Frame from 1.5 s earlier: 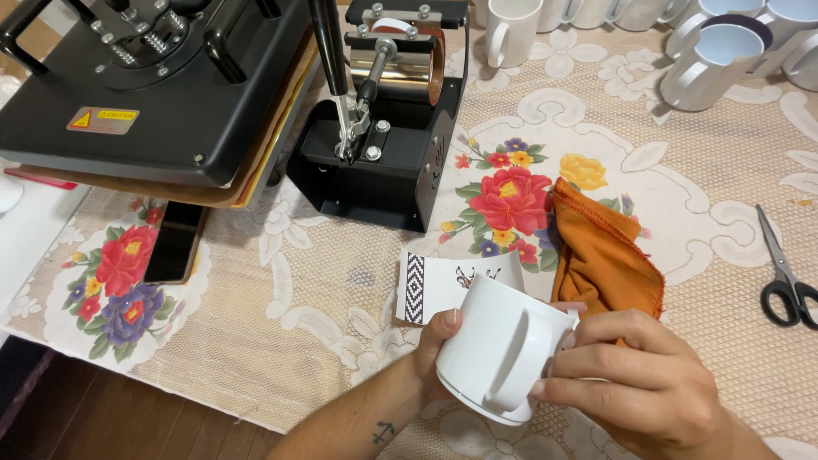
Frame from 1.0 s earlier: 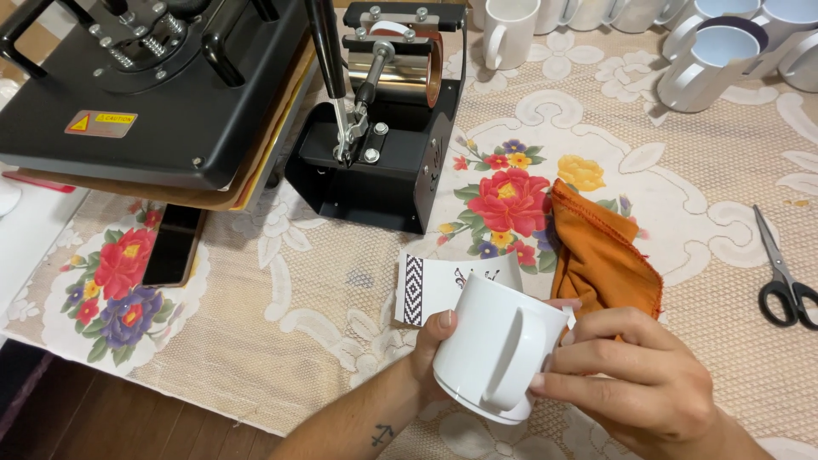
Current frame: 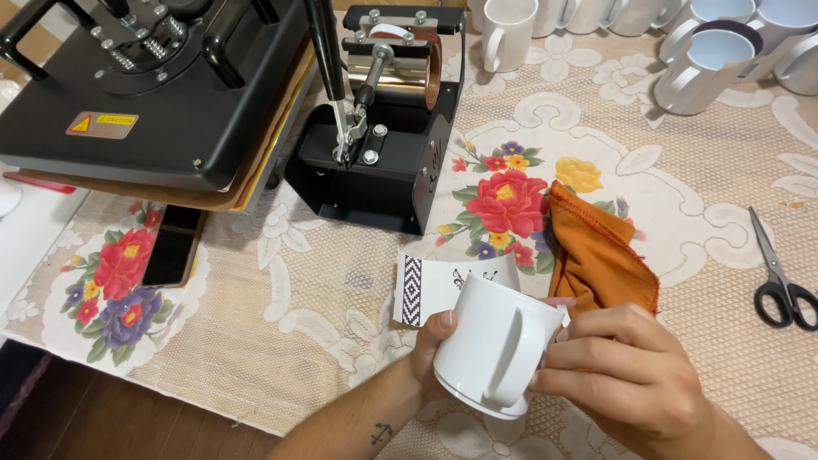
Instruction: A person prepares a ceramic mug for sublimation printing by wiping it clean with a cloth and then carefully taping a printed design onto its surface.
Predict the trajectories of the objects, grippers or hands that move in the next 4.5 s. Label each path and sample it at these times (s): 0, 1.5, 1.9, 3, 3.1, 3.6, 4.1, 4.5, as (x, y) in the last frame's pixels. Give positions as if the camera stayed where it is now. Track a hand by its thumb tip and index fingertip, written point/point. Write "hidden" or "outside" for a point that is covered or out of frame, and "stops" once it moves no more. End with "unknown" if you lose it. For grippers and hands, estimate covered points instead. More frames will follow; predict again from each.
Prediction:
white ceramic mug: (496, 346) (491, 338) (490, 339) (490, 336) (491, 339) (480, 334) (518, 316) (512, 312)
left hand: (451, 319)/(552, 304) (448, 326)/(528, 297) (442, 323)/(515, 301) (446, 322)/(513, 303) (446, 323)/(510, 304) (430, 312)/(517, 291) (506, 383)/(432, 258) (509, 355)/(472, 306)
right hand: (562, 386)/(534, 379) (547, 367)/(544, 353) (540, 369)/(544, 359) (543, 363)/(570, 382) (548, 365)/(567, 386) (562, 372)/(560, 353) (557, 364)/(562, 353) (549, 369)/(547, 374)

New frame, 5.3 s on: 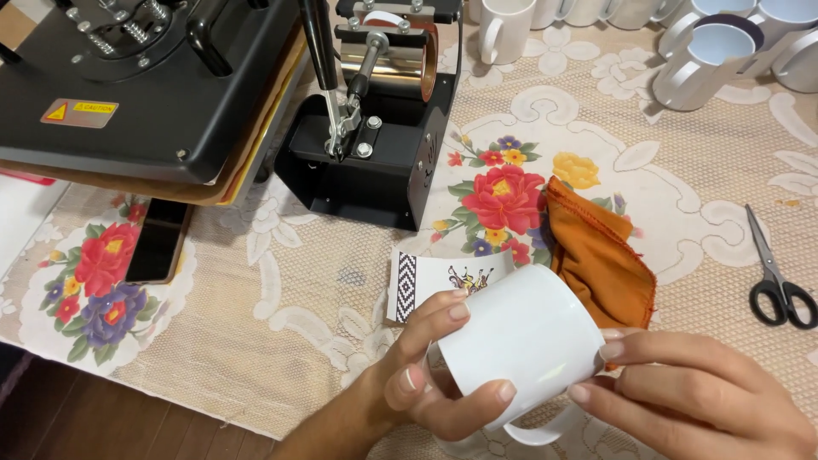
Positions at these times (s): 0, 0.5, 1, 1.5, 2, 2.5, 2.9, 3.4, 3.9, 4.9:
white ceramic mug: (520, 348) (522, 347) (521, 345) (521, 342) (520, 339) (521, 330) (520, 328) (522, 328) (515, 330) (521, 333)
left hand: (527, 361)/(501, 390) (525, 374)/(502, 390) (524, 371)/(501, 387) (522, 370)/(504, 379) (515, 363)/(502, 373) (508, 348)/(513, 363) (510, 349)/(507, 347) (517, 350)/(513, 346) (511, 364)/(490, 331) (509, 362)/(497, 347)
right hand: (640, 435)/(577, 389) (636, 421)/(580, 382) (635, 430)/(577, 383) (639, 439)/(574, 381) (627, 423)/(578, 375) (610, 379)/(575, 356) (585, 361)/(582, 350) (587, 366)/(574, 351) (595, 363)/(584, 356) (608, 415)/(595, 389)

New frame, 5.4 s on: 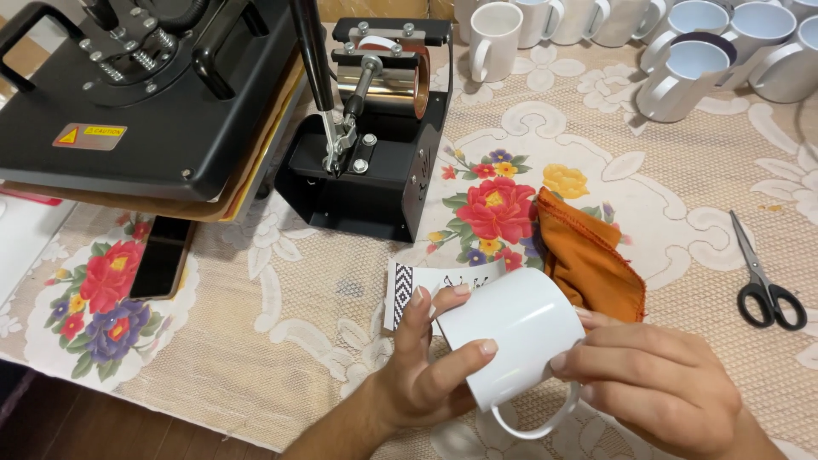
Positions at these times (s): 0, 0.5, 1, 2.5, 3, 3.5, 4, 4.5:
white ceramic mug: (511, 339) (510, 339) (485, 319) (491, 310) (506, 318) (505, 321) (505, 321) (497, 310)
left hand: (511, 374)/(487, 350) (513, 370)/(481, 348) (511, 343)/(494, 367) (499, 331)/(482, 338) (502, 345)/(494, 337) (504, 351)/(494, 336) (514, 358)/(485, 326) (513, 358)/(479, 302)
right hand: (590, 405)/(588, 389) (571, 378)/(599, 355) (546, 334)/(552, 327) (556, 323)/(573, 299) (576, 333)/(555, 334) (566, 348)/(559, 335) (576, 334)/(550, 333) (549, 330)/(553, 313)

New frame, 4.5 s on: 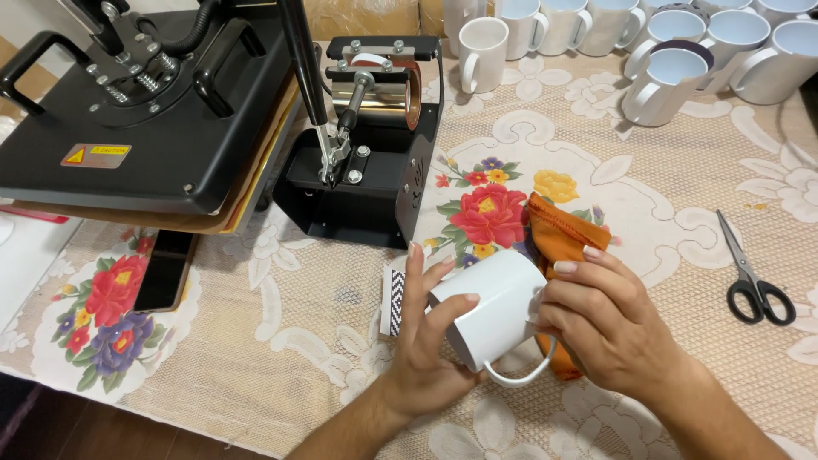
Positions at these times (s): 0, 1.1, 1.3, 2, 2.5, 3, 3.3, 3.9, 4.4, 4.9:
white ceramic mug: (489, 308) (482, 299) (481, 299) (507, 330) (508, 323) (495, 314) (492, 305) (508, 321) (501, 316) (512, 321)
small piece of tape: hidden hidden hidden (588, 300) (567, 340) (562, 343) (558, 344) (552, 347) (617, 362) (721, 386)
left hand: (508, 356)/(472, 301) (489, 346)/(461, 288) (492, 346)/(461, 285) (511, 390)/(471, 300) (515, 384)/(477, 292) (515, 359)/(482, 303) (507, 364)/(467, 276) (513, 376)/(477, 290) (518, 368)/(484, 299) (511, 385)/(475, 290)
right hand: (540, 326)/(544, 309) (533, 311)/(534, 300) (532, 310)/(534, 299) (602, 305)/(610, 302) (573, 339)/(586, 351) (540, 321)/(549, 319) (600, 321)/(602, 331) (556, 343)/(565, 360) (536, 322)/(545, 325) (708, 372)/(709, 367)

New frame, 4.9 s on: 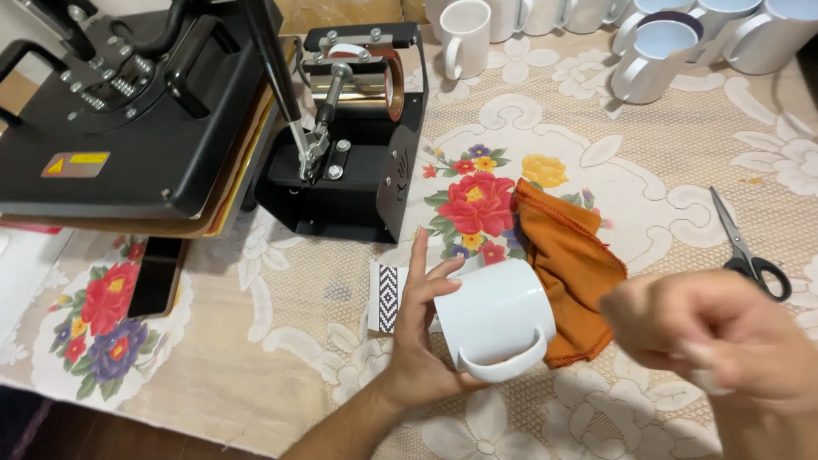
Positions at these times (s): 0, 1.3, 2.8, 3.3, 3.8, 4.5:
white ceramic mug: (495, 317) (485, 309) (483, 312) (486, 362) (391, 366) (498, 369)
small piece of tape: (703, 378) hidden hidden (682, 311) (641, 298) hidden
left hand: (495, 383)/(455, 287) (499, 362)/(449, 289) (503, 360)/(461, 299) (493, 419)/(433, 355) (412, 417)/(357, 358) (510, 419)/(476, 361)
right hand: (687, 365)/(693, 357) (552, 304)/(556, 313) (518, 312)/(529, 314) (681, 318)/(697, 324) (626, 303)/(636, 304) outside

